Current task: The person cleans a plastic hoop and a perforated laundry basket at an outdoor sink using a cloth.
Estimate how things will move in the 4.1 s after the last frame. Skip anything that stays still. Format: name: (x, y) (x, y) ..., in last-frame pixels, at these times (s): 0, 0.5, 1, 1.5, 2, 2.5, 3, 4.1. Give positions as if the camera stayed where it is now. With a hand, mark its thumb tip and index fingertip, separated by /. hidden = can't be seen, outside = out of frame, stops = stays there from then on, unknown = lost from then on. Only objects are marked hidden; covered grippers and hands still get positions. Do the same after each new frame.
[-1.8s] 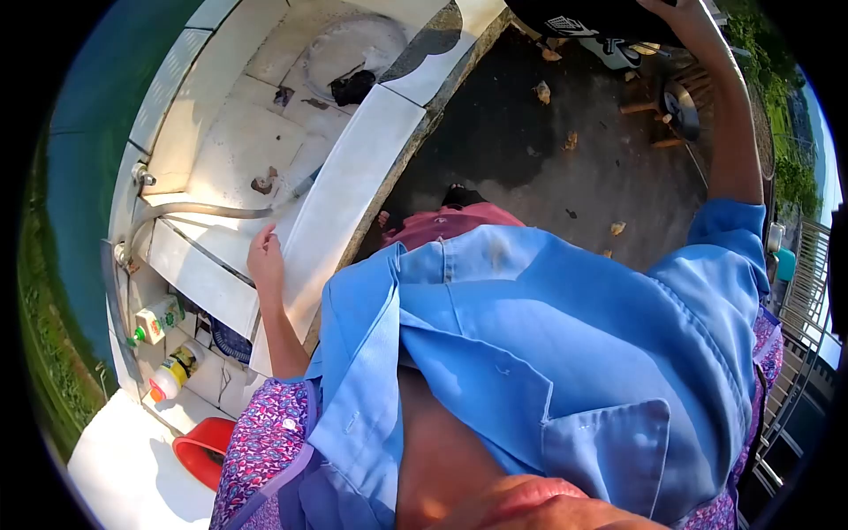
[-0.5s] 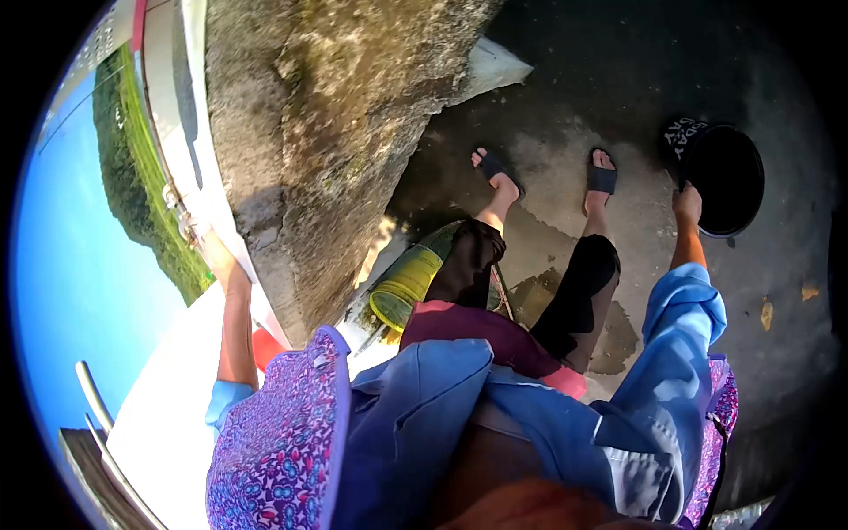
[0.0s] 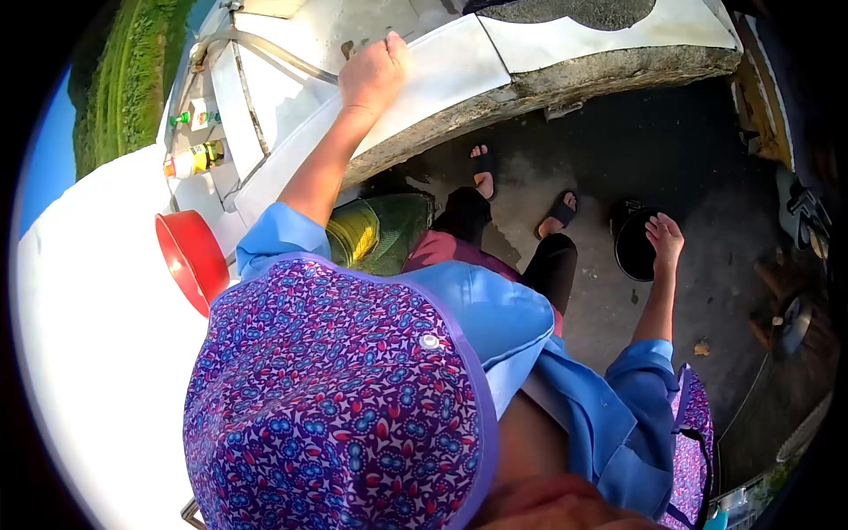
grey plastic hoop: outside outside outside outside outside (403, 11) (398, 18) outside
black cloth: (499, 16) (499, 16) (499, 16) (499, 16) (499, 16) (457, 18) outside outside
left hand: (394, 37)/(392, 62) (433, 48)/(426, 71) (423, 44)/(429, 38) (434, 10)/(432, 7) outside (368, 21)/(372, 22) (360, 29)/(355, 26) outside
right hand: (659, 220)/(657, 212) (619, 10)/outside (565, 5)/outside (568, 10)/(561, 3) (560, 17)/(562, 18) (455, 9)/(446, 4) outside outside

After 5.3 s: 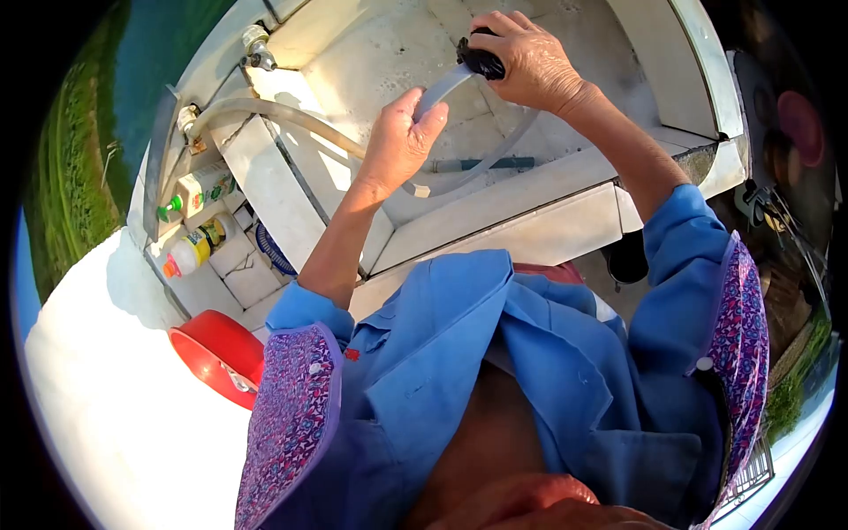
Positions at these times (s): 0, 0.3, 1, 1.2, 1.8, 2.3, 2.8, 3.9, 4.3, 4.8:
grey plastic hoop: (474, 130) (484, 144) (463, 169) (466, 184) (470, 190) (460, 186) (448, 195) (425, 92) (427, 75) (360, 59)
black cloth: (481, 56) (523, 69) (522, 74) (428, 113) (438, 120) (531, 98) (522, 73) (608, 55) (411, 23) (544, 54)
left hand: (447, 107)/(432, 118) (438, 143)/(431, 151) (416, 157)/(413, 167) (446, 133)/(434, 138) (442, 150)/(432, 150) (417, 173)/(412, 179) (396, 163)/(394, 172) (371, 97)/(373, 109) (367, 76)/(387, 86) (312, 72)/(335, 87)
right hand: (490, 68)/(477, 44) (519, 79)/(510, 56) (512, 82)/(510, 67) (450, 105)/(429, 95) (464, 116)/(440, 103) (522, 99)/(526, 81) (512, 79)/(514, 62) (593, 43)/(610, 32) (419, 44)/(410, 22) (560, 51)/(543, 35)

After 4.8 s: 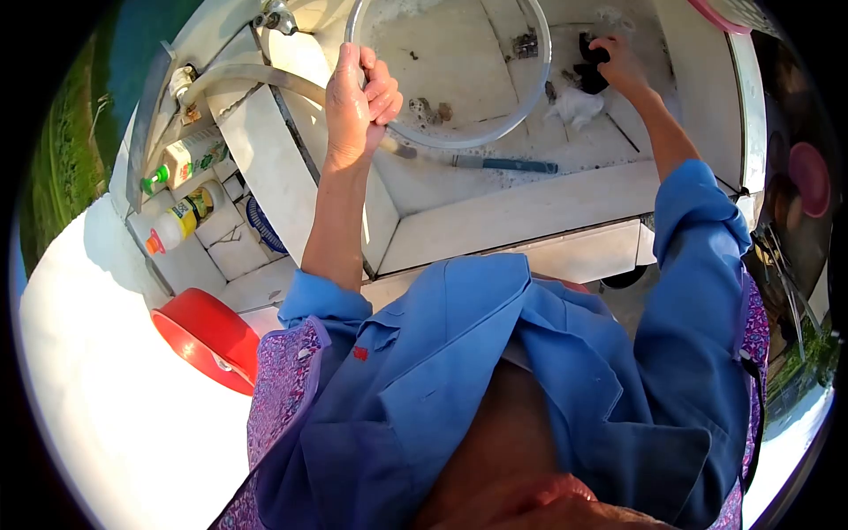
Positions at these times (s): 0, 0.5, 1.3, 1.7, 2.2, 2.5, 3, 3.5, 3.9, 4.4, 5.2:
grey plastic hoop: (449, 60) (468, 71) (503, 77) (511, 93) (430, 93) (427, 93) (440, 73) (413, 83) (424, 99) (469, 112) (473, 133)
black cloth: (591, 66) (521, 104) (488, 110) (538, 139) (668, 97) (656, 96) stops
white cloth: (575, 109) (575, 109) (575, 109) (575, 109) (575, 109) (575, 109) (575, 109) (519, 150) (586, 103) (450, 86) (468, 56)
thin dark stick: (621, 131) (621, 131) (621, 131) (621, 131) (621, 131) (621, 131) (522, 126) (525, 137) (579, 80) (553, 74) (493, 65)
left hand: (346, 45)/(371, 66) (399, 46)/(417, 69) (468, 47)/(459, 74) (465, 83)/(467, 64) (351, 101)/(397, 78) (357, 112)/(402, 84) (354, 97)/(370, 80) (359, 94)/(323, 65) (360, 85)/(359, 65) (407, 76)/(412, 63) (419, 88)/(422, 81)
right hand: (605, 64)/(591, 44) (521, 108)/(509, 89) (502, 128)/(485, 113) (565, 151)/(540, 142) (633, 86)/(628, 69) (539, 130)/(529, 123) (549, 120)/(535, 110) (533, 148)/(534, 144) (584, 99)/(590, 101) (450, 59)/(451, 56) (528, 64)/(515, 57)

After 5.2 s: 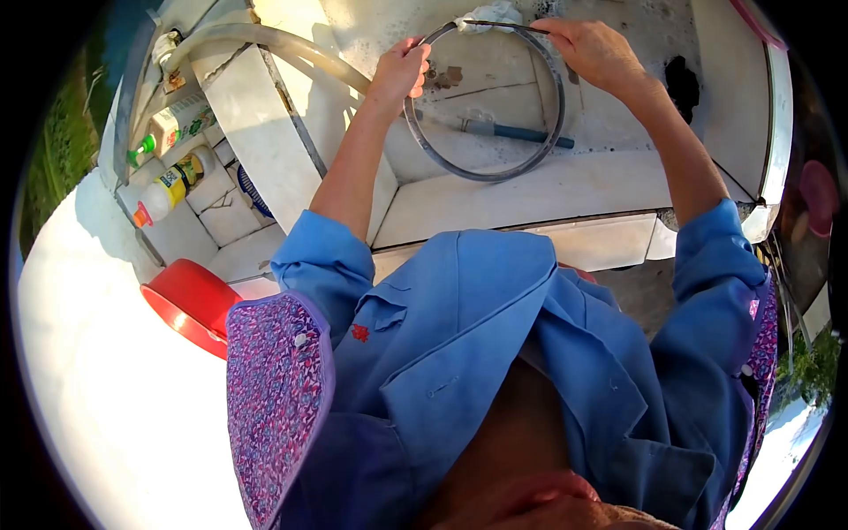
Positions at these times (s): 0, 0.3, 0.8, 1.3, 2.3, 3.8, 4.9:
grey plastic hoop: (484, 101) (485, 101) (483, 75) (486, 76) (489, 65) (467, 91) (484, 57)
white cloth: (488, 17) (486, 18) (442, 7) (478, 4) hidden (435, 171) (414, 89)
thin dark stick: (523, 28) (531, 28) (578, 25) (633, 27) hidden (467, 218) (526, 272)
left hand: (427, 50)/(430, 42) (428, 48)/(432, 40) (430, 20)/(429, 11) (453, 11)/outside (462, 10)/outside (406, 45)/(408, 40) (436, 109)/(419, 41)
right hand: (551, 34)/(537, 25) (533, 32)/(524, 24) (490, 26)/(473, 23) (530, 11)/(524, 11) (553, 17)/(556, 17) (463, 178)/(467, 190) (432, 87)/(427, 104)

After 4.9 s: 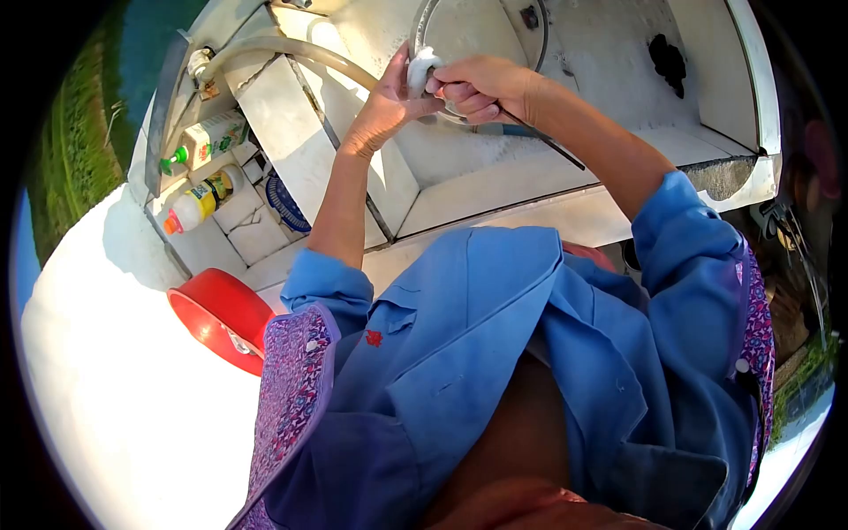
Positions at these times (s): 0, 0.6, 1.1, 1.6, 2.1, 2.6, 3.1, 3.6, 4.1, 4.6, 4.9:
grey plastic hoop: (480, 50) (472, 58) (483, 58) (477, 52) (476, 82) (476, 67) (468, 62) (466, 65) (465, 9) (508, 21) (481, 24)
white cloth: (423, 72) (429, 20) (415, 20) (475, 37) (523, 56) (485, 41) (443, 27) (529, 89) (522, 92) (578, 92) (578, 92)
thin dark stick: (514, 122) (536, 65) (559, 40) hidden hidden hidden hidden hidden (603, 99) (643, 94) (624, 68)
left hand: (445, 97)/(424, 45) (428, 91)/(422, 56) (434, 69)/(419, 42) (423, 29)/(409, 60) (407, 56)/(410, 90) (417, 39)/(410, 70) (404, 33)/(401, 67) (387, 50)/(395, 84) (382, 7)/(396, 32) (481, 63)/(494, 77) (441, 60)/(445, 79)
right hand: (439, 78)/(437, 93) (460, 15)/(456, 25) outside (533, 18)/(536, 23) (541, 70)/(546, 78) (500, 20)/(504, 20) (510, 16)/(513, 18) (544, 119)/(550, 124) (598, 104)/(602, 111) (617, 75)/(622, 82) (614, 68)/(616, 71)

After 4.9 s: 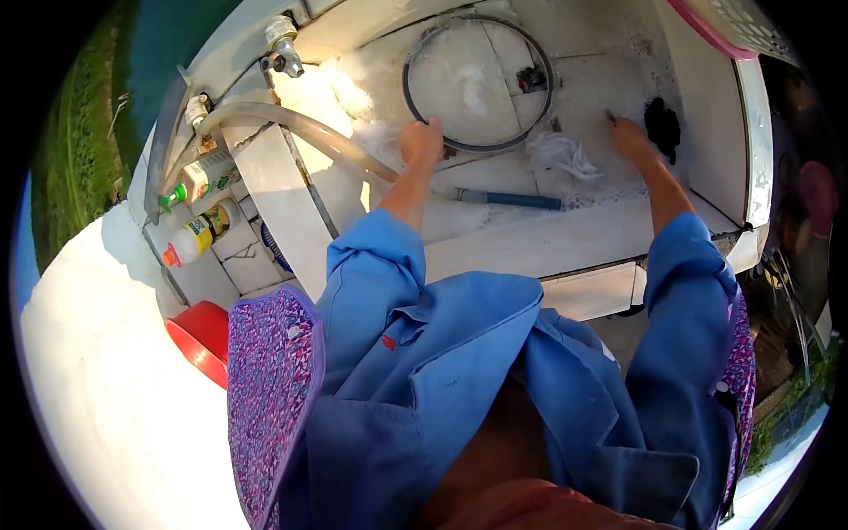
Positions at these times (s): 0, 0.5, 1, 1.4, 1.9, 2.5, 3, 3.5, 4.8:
grey plastic hoop: (478, 83) (485, 124) (518, 224) (660, 404) (659, 471) (666, 303) (617, 297) (621, 297) (649, 380)
thin dark stick: (620, 127) (648, 155) (603, 168) (746, 226) (665, 317) (631, 345) (591, 339) (598, 341) hidden
left hand: (435, 120)/(438, 139) (479, 128)/(477, 125) (540, 261)/(540, 237) (458, 248)/(457, 231) (429, 219)/(428, 205) (522, 180)/(509, 160) (523, 195)/(493, 172) (530, 210)/(505, 190) (577, 231)/(573, 201)
right hand: (609, 128)/(611, 130) (633, 154)/(637, 158) (590, 197)/(602, 187) (739, 232)/(759, 221) (773, 351)/(777, 345) (653, 332)/(648, 334) (613, 326)/(606, 327) (613, 324)/(608, 330) unknown

